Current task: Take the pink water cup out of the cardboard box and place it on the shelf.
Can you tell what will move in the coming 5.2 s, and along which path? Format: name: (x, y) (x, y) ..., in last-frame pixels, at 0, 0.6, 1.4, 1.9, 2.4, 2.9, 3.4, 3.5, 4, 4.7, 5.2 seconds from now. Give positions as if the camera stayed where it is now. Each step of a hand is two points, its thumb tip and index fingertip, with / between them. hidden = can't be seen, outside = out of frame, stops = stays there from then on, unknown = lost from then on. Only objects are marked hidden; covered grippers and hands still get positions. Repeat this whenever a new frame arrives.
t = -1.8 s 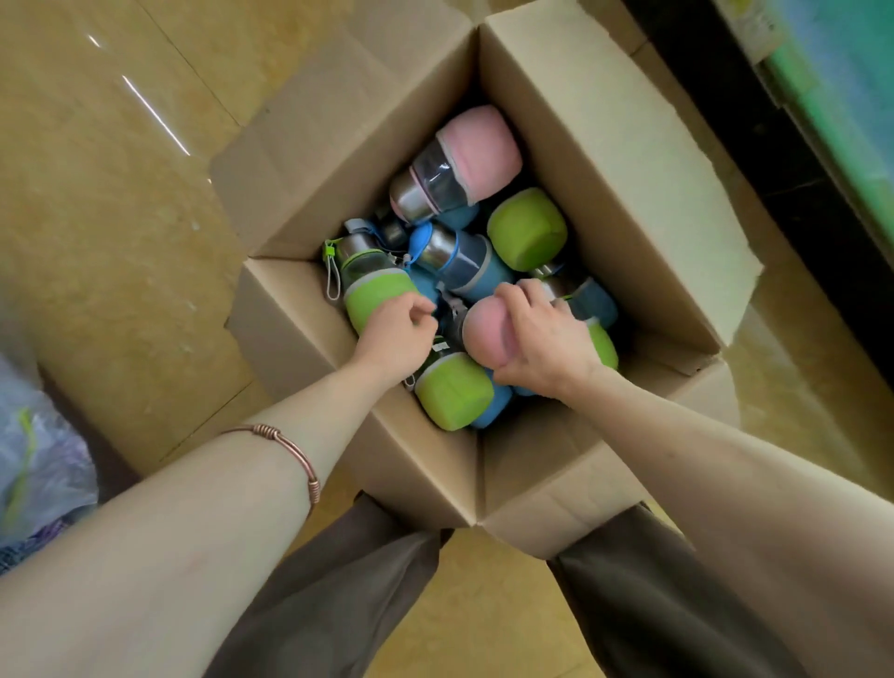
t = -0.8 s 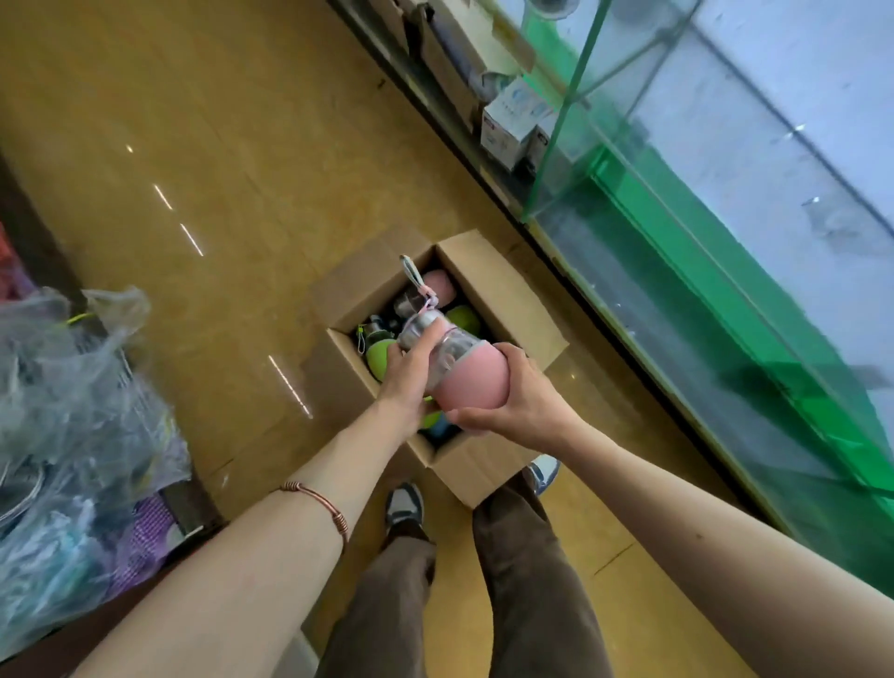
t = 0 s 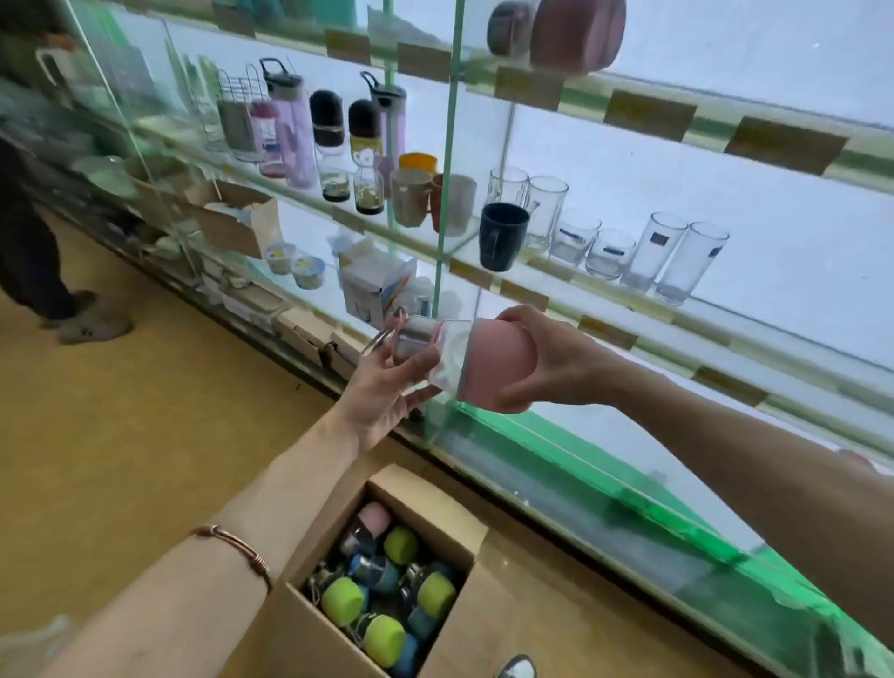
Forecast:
pink-sleeved glass water cup: (468, 359) (595, 148) (667, 58) (652, 77) (679, 49) stops
left hand: (446, 359)/(442, 333) (575, 100)/(561, 99) outside (657, 44)/(676, 14) (646, 51)/(660, 23) (473, 236)/(479, 228) (384, 364)/(384, 362) (377, 379)/(378, 378) (360, 491)/(347, 490) (351, 530)/(337, 537) (354, 560)/(337, 533)
right hand: (494, 396)/(494, 319) (633, 156)/(663, 53) (704, 52)/outside (683, 58)/outside (701, 35)/outside (514, 189)/(531, 156) (379, 320)/(389, 295) (376, 337)/(385, 313) (380, 449)/(381, 428) (371, 532)/(362, 499) (377, 539)/(357, 507)

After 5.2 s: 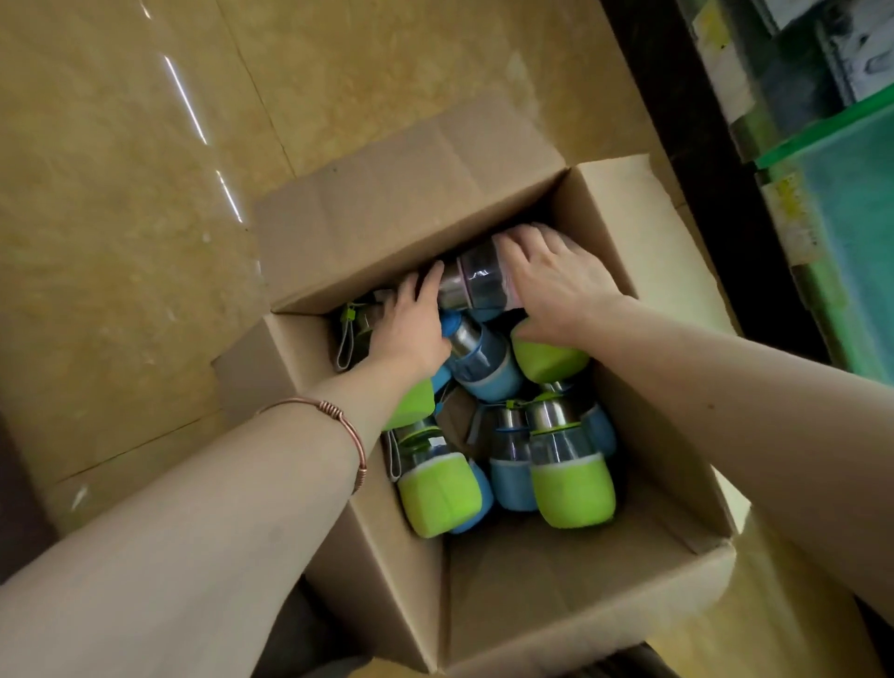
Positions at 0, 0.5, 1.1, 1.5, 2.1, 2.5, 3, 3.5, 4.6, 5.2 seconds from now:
pink-sleeved glass water cup: (496, 274) (497, 282) (591, 428) hidden hidden hidden hidden hidden hidden hidden
left hand: (445, 335)/(433, 256) (479, 322)/(441, 255) (633, 509)/(489, 366) unknown
right hand: (513, 332)/(501, 228) (519, 303)/(512, 233) (612, 524)/(631, 358) unknown

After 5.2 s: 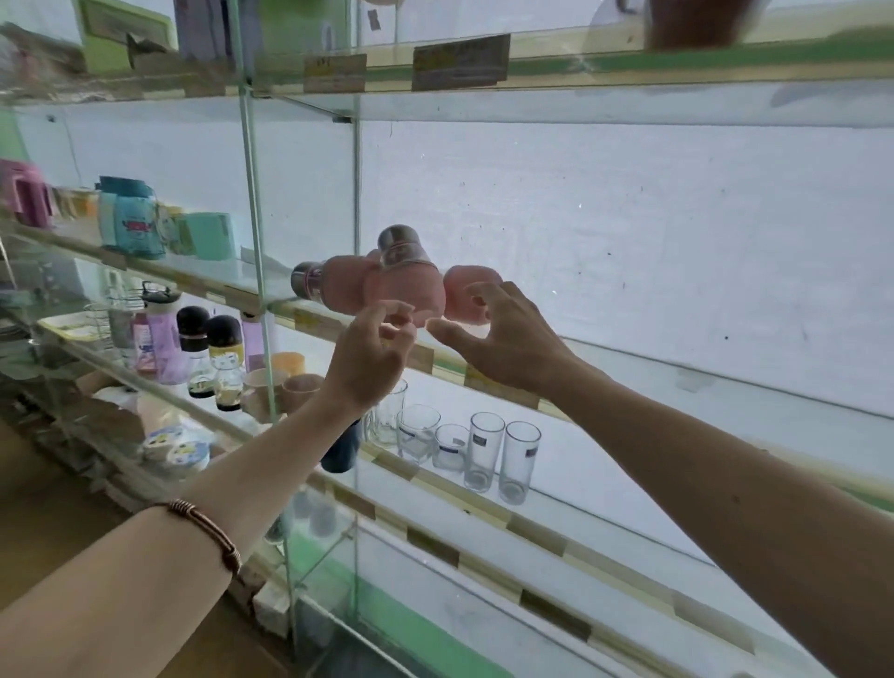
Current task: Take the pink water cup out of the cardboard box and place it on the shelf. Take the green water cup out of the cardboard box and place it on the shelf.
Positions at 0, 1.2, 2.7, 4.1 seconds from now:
left hand: (409, 324)/(413, 313) outside outside outside
right hand: (427, 320)/(459, 295) outside/(104, 638) outside outside

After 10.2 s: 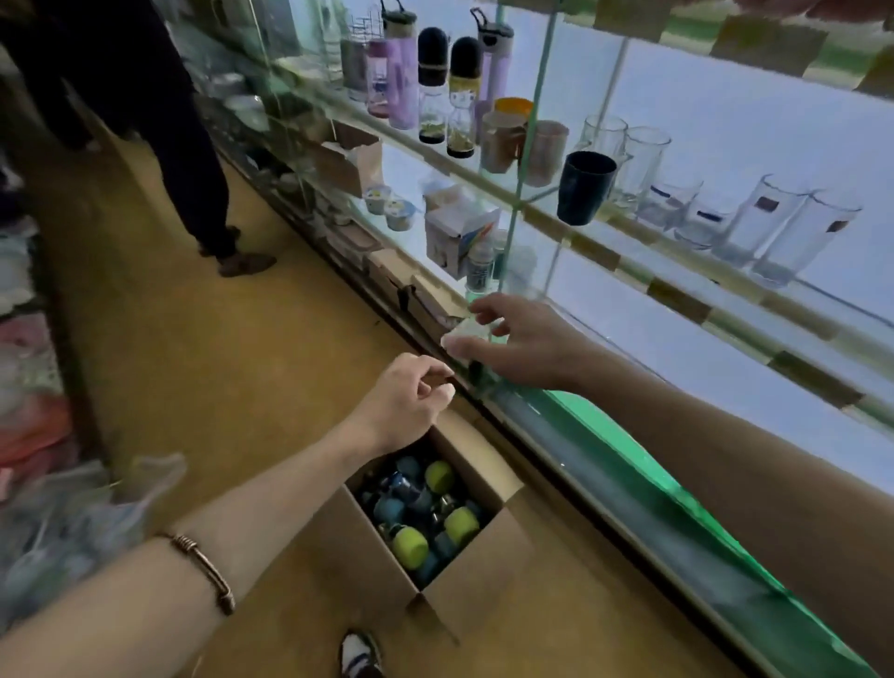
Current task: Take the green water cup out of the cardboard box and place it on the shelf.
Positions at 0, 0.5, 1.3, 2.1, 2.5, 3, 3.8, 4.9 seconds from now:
green-sleeved glass water cup: (405, 542) (405, 542) (405, 542) (404, 541) (410, 543) (409, 506) (421, 407) outside
left hand: (452, 381)/(455, 373) (356, 432)/(359, 428) (398, 496)/(391, 493) (404, 517)/(384, 520) (407, 515)/(392, 524) (412, 477)/(394, 489) (439, 378)/(410, 346) outside
right hand: (438, 337)/(464, 301) (366, 391)/(389, 378) (403, 506)/(416, 490) (395, 550)/(419, 531) (402, 542)/(429, 534) (404, 523)/(426, 499) (393, 437)/(439, 414) outside

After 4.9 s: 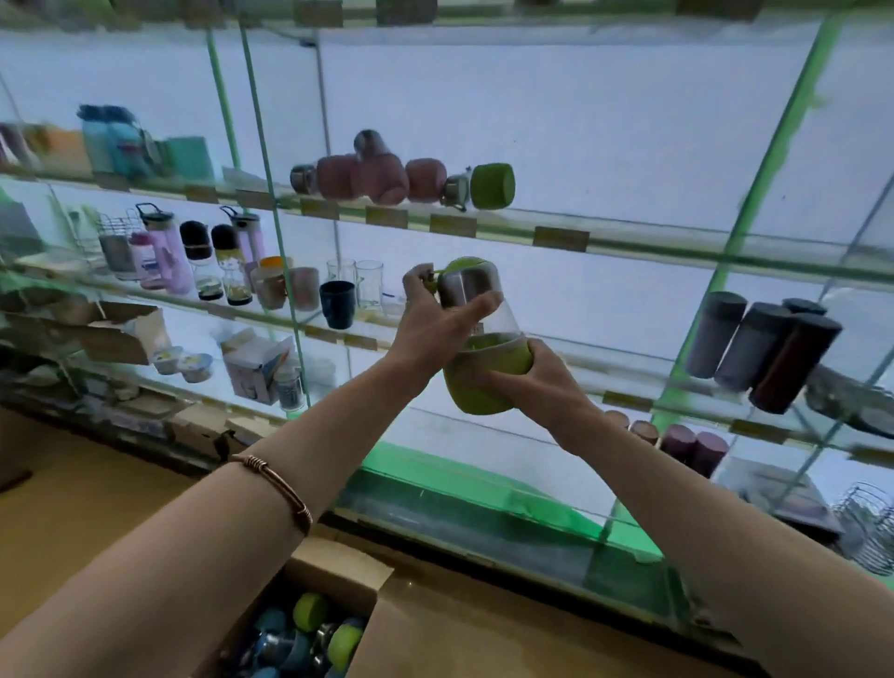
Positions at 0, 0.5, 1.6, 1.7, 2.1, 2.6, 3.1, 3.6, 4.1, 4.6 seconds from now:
green-sleeved glass water cup: (481, 337) (499, 237) (468, 185) (465, 193) (466, 190) (460, 195) (460, 195) hidden hidden hidden
left hand: (499, 294)/(439, 264) (508, 196)/(459, 186) (457, 165)/(442, 171) (449, 172)/(435, 169) (454, 174)/(444, 171) (417, 237)/(420, 226) (366, 398)/(363, 396) (234, 488)/(235, 487) (233, 598)/(236, 600) (295, 630)/(296, 639)
right hand: (467, 373)/(485, 350) (477, 254)/(506, 242) (456, 195)/(483, 171) (457, 195)/(486, 170) (461, 201)/(498, 167) (434, 232)/(447, 207) (358, 372)/(358, 350) (239, 461)/(255, 443) (249, 546)/(272, 530) (296, 603)/(309, 582)

